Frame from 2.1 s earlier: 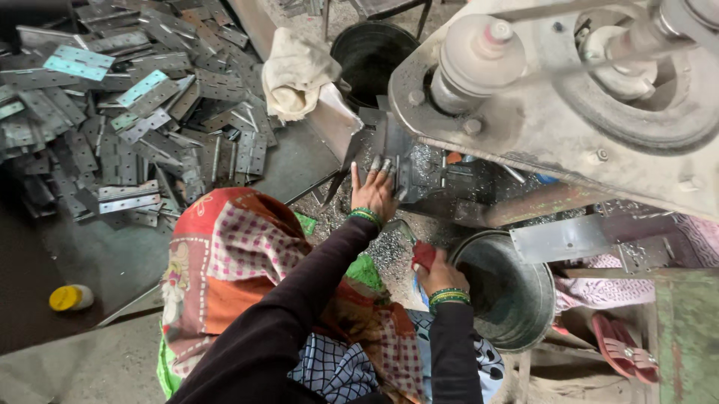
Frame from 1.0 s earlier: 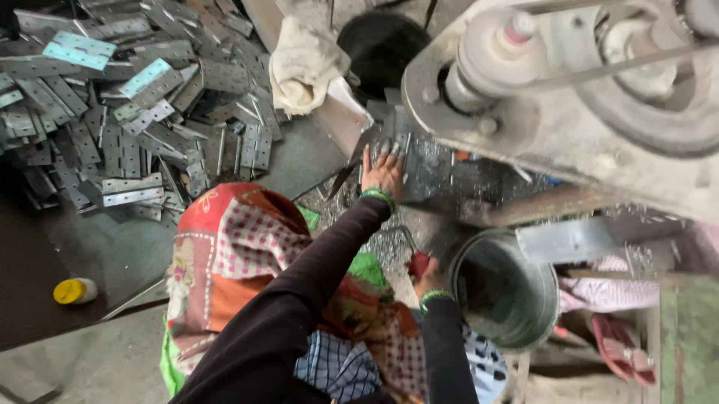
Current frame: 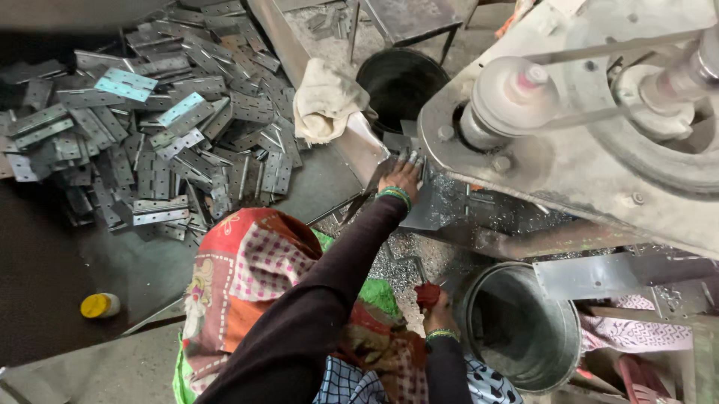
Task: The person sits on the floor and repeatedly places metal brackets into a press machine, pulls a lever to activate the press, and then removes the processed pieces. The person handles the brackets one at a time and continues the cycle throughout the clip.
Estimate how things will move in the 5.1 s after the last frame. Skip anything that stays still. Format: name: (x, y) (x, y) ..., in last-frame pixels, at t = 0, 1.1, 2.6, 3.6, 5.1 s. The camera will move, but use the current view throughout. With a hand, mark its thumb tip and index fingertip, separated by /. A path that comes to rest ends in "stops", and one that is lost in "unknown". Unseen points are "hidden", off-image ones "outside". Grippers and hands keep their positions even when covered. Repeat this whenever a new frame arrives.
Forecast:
lever with red cloth-wrapped handle: (428, 295) (433, 286) (443, 312) (447, 302) (447, 302)
left hand: (418, 179)/(421, 157) (408, 207)/(428, 189) (337, 169)/(326, 158) (332, 169)/(324, 168) (346, 179)/(341, 171)
right hand: (422, 301)/(437, 279) (426, 298)/(450, 277) (435, 328)/(459, 312) (385, 320)/(394, 316) (386, 319)/(387, 309)

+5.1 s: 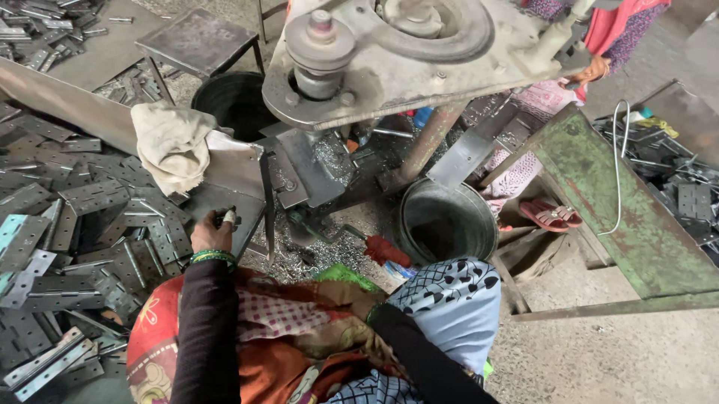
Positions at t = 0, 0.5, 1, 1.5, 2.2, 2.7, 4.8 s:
left hand: (234, 211)/(225, 209) (236, 214)/(224, 209) (243, 216)/(235, 210) (239, 216)/(225, 214) (152, 233)/(142, 214) (168, 228)/(162, 209) (210, 202)/(182, 193)
right hand: (352, 304)/(347, 297) (364, 302)/(357, 284) (361, 307)/(355, 298) (352, 295)/(350, 283) (375, 257)/(390, 246) (373, 258)/(385, 246) unknown

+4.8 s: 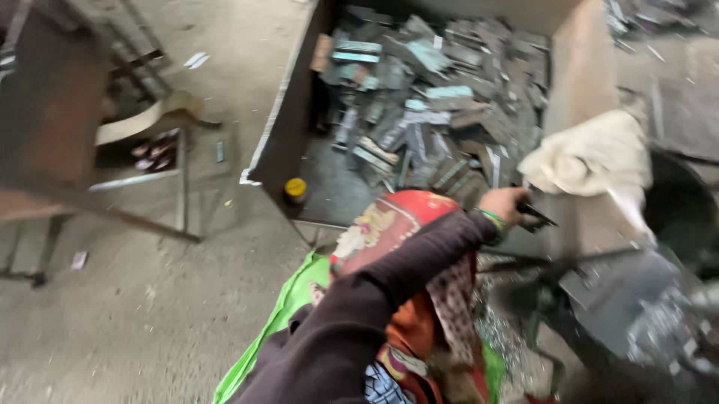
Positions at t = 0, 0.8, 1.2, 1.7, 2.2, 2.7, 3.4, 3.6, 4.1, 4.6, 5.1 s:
steel hinge bracket: (535, 214) (590, 314) (602, 311) (601, 309) (608, 301) (613, 296) (631, 285) (634, 281) (614, 317) (614, 324) (607, 335)
left hand: (539, 222)/(536, 194) (580, 337)/(617, 318) (607, 339)/(618, 308) (593, 332)/(608, 311) (594, 327)/(610, 309) (598, 316)/(620, 302) (619, 302)/(634, 289) (623, 301)/(639, 285) (597, 350)/(612, 310) (606, 324)/(619, 311) (600, 357)/(629, 334)

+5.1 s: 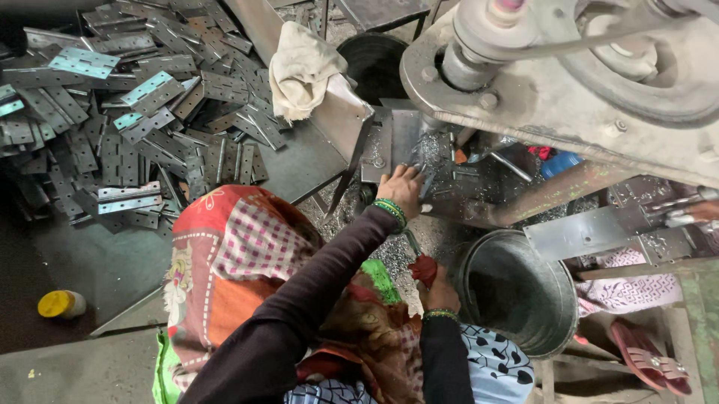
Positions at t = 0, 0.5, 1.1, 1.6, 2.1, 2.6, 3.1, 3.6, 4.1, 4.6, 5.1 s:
lever with red cloth-wrapped handle: (424, 270) (439, 260) (434, 268) (440, 258) (440, 261) (430, 270) (424, 268) (426, 270) (424, 268) (427, 271) (430, 274)
steel hinge bracket: (409, 185) (396, 169) (398, 157) (399, 149) (401, 143) (405, 138) hidden hidden hidden hidden hidden
left hand: (415, 203)/(418, 174) (401, 184)/(400, 162) (403, 177)/(403, 158) (401, 166)/(406, 145) (402, 166)/(405, 145) (396, 176)/(402, 157) (375, 187)/(383, 171) (248, 143)/(253, 138) (235, 139)/(227, 124) (243, 131)/(231, 134) (292, 164)/(273, 136)
right hand: (418, 284)/(437, 266) (429, 273)/(453, 261) (433, 283)/(452, 261) (436, 278)/(454, 257) (433, 279)/(455, 258) (422, 284)/(445, 259) (417, 282)/(436, 259) (419, 284)/(438, 261) (419, 281)/(437, 258) (421, 284)/(439, 262) (424, 286)/(443, 264)

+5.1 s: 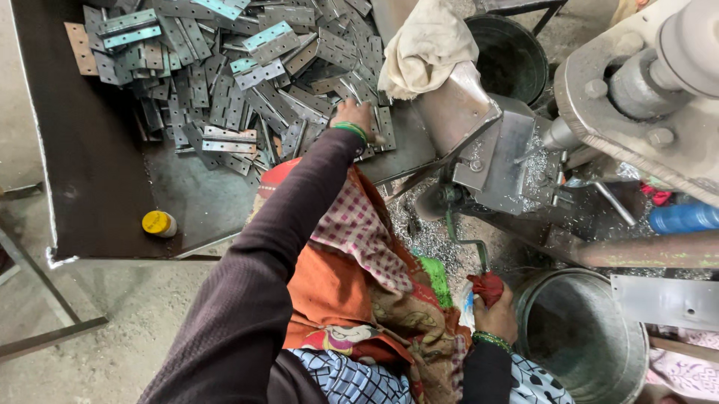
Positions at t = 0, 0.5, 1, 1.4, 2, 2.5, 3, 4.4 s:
lever with red cloth-wrapped handle: (486, 288) (486, 283) (485, 283) (485, 283) (486, 284) (486, 285) (486, 285) (500, 276)
steel hinge bracket: hidden hidden hidden hidden (373, 124) (365, 123) (372, 130) (486, 177)
left hand: (379, 141)/(367, 107) (374, 128)/(376, 115) (370, 131)/(376, 99) (376, 139)/(378, 127) (381, 150)/(390, 123) (382, 137)/(382, 120) (389, 131)/(393, 122) (488, 201)/(489, 169)

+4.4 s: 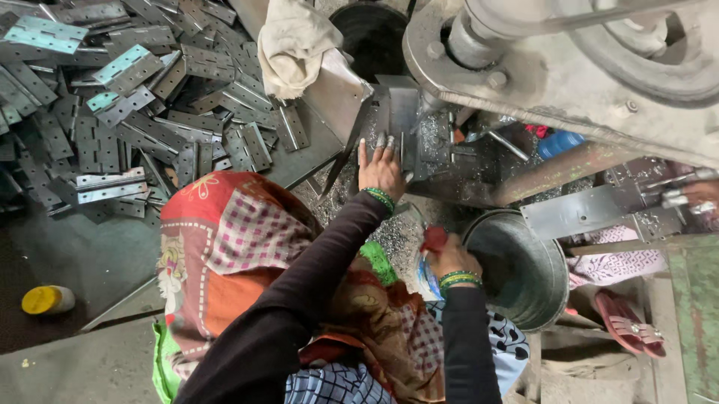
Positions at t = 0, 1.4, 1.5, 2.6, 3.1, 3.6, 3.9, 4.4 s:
lever with red cloth-wrapped handle: (434, 239) (423, 253) (420, 253) (420, 253) (420, 255) (429, 241) (418, 248) (419, 248)
steel hinge bracket: (392, 153) (395, 148) (395, 147) (395, 128) (397, 116) (406, 148) (409, 175) (406, 157)
left hand: (400, 175)/(393, 144) (399, 173)/(399, 150) (398, 171)/(398, 150) (395, 146)/(399, 125) (399, 137)/(400, 116) (409, 184)/(395, 150) (391, 184)/(405, 169) (428, 189)/(419, 164)
right hand: (425, 259)/(447, 239) (416, 261)/(440, 248) (411, 265)/(436, 252) (412, 262)/(435, 242) (421, 264)/(437, 246) (425, 258)/(446, 236) (411, 260)/(435, 239) (413, 263)/(431, 240)

